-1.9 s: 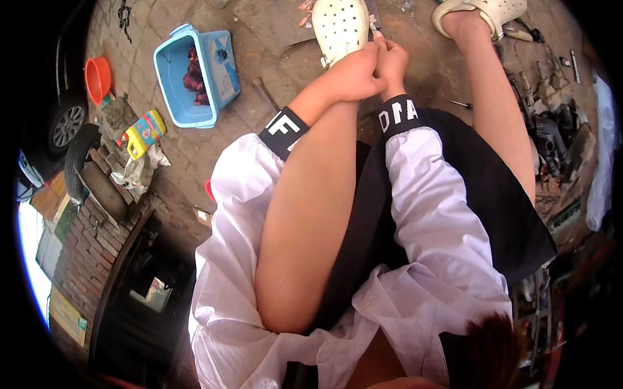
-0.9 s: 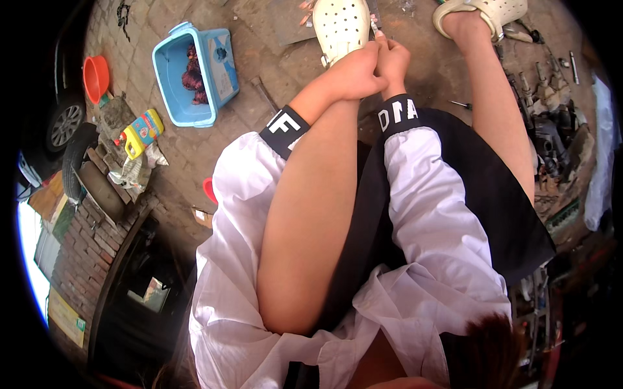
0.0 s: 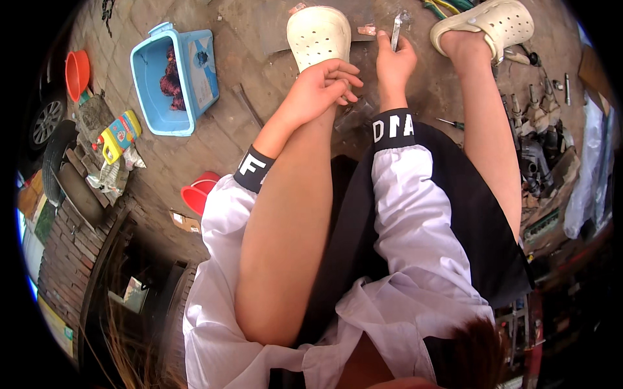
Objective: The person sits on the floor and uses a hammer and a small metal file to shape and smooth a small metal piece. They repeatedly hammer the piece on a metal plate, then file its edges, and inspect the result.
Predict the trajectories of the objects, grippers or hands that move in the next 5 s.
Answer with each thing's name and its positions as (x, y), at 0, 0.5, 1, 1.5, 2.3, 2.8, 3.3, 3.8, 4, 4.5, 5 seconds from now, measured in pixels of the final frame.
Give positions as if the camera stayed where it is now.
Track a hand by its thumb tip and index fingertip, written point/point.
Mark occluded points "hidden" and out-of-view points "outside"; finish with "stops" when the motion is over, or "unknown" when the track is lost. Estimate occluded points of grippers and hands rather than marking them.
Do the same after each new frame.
small flat metal file: (396, 32) (398, 27) (395, 24) (393, 28) (390, 27) (399, 35) (362, 45) (366, 43) stops
small copper piece: (366, 30) (372, 27) (355, 37) (356, 43) (367, 34) stops
left hand: (341, 84)/(357, 74) (346, 58)/(351, 46) (339, 38)/(347, 38) (343, 43)/(350, 45) (351, 68)/(354, 72) (354, 66)/(358, 65) (366, 91)/(368, 70) (361, 87)/(375, 57) stops
right hand: (378, 31)/(381, 38) (381, 30)/(379, 32) (376, 38)/(369, 37) (369, 41)/(369, 40) (372, 33)/(378, 37) (379, 34)/(380, 42) (364, 44)/(349, 56) (366, 42)/(348, 52) (369, 42)/(352, 54) (366, 40)/(352, 51) (366, 42)/(362, 55)

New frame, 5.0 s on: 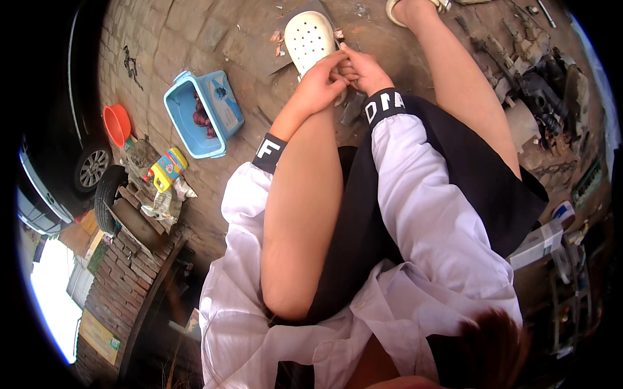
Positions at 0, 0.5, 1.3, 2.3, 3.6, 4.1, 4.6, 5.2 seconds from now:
left hand: (341, 80)/(347, 56) (328, 74)/(331, 57) (342, 68)/(343, 51) (347, 70)/(351, 62) stops
right hand: (342, 44)/(342, 55) (336, 44)/(332, 62) (336, 44)/(329, 58) (349, 47)/(354, 58) (346, 46)/(354, 54) (346, 48)/(354, 53) (348, 54)/(354, 60) (348, 46)/(351, 48)

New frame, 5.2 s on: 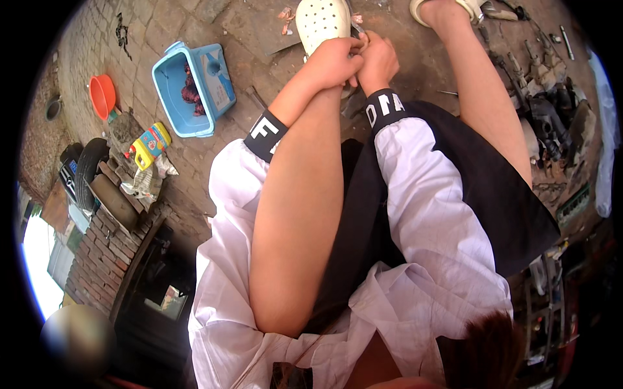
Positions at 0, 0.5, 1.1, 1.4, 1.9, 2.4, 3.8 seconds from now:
small flat metal file: (361, 30) (359, 30) (359, 30) (357, 30) (359, 31) (384, 34) hidden
small copper piece: (356, 18) (356, 18) (356, 18) (356, 18) (356, 18) (356, 18) (324, 311)
left hand: (357, 61)/(365, 50) (355, 56)/(361, 47) (358, 61)/(365, 50) (357, 58)/(363, 48) (359, 55)/(360, 47) (360, 59)/(365, 57) (298, 368)/(314, 362)
right hand: (362, 35)/(364, 37) (359, 33)/(358, 41) (360, 36)/(360, 40) (357, 33)/(358, 38) (358, 34)/(358, 45) (374, 32)/(377, 34) outside

